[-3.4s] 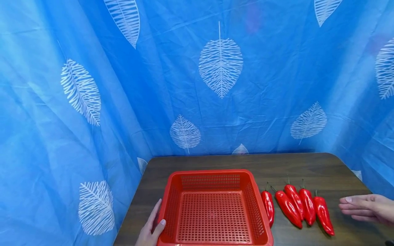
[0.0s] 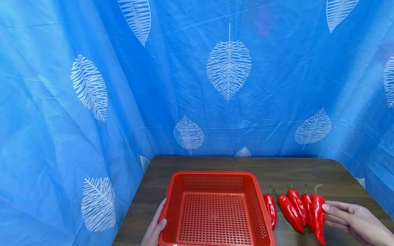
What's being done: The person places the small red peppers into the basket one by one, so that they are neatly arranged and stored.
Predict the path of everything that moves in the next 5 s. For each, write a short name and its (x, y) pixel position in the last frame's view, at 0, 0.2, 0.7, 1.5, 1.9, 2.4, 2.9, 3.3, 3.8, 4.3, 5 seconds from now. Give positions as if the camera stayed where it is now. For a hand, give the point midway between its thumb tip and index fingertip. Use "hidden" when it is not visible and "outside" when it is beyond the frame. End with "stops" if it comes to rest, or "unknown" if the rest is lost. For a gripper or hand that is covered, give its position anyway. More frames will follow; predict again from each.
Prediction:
small red pepper: (318, 217) (309, 215) (278, 206) (230, 187) (211, 186) (188, 193) (180, 204) (180, 214) (181, 222) stops
right hand: (326, 205) (318, 203) (287, 194) (237, 176) (216, 176) (192, 182) (183, 195) (182, 205) (182, 210) (184, 212) (184, 205)

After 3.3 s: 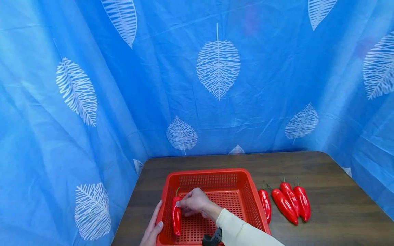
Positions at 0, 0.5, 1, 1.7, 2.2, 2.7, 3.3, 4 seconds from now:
small red pepper: (177, 215) (178, 223) stops
right hand: (179, 206) (179, 210) (180, 213) (180, 206) (190, 194) (215, 183) (254, 178) (305, 186)

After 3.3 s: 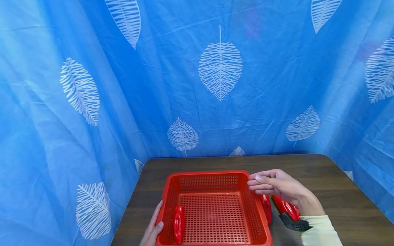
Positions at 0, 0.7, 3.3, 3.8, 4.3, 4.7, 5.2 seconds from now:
small red pepper: (304, 206) (304, 206) hidden hidden (309, 204) (304, 201) (292, 199)
right hand: (255, 180) (307, 189) unknown

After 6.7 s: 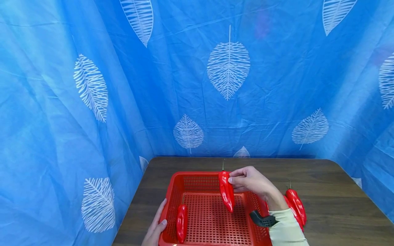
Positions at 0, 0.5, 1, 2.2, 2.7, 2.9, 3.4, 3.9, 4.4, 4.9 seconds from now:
small red pepper: (227, 190) (210, 194) (197, 200) (192, 214) stops
right hand: (230, 180) (212, 185) (198, 191) (195, 208) (195, 210) (196, 211) (196, 208) (198, 202) (216, 192) (245, 182)

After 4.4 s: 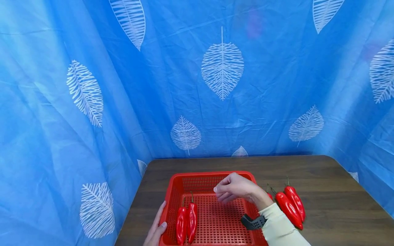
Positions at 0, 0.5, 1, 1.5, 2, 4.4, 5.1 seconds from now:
right hand: (215, 192) (244, 181) (270, 181) (295, 184) (311, 190) unknown

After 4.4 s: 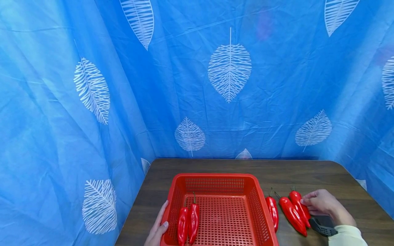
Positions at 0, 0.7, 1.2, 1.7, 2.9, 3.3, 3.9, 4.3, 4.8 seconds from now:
small red pepper: hidden (306, 206) (300, 198) (286, 197) (245, 188) (232, 192) (212, 196) (203, 204) (202, 210)

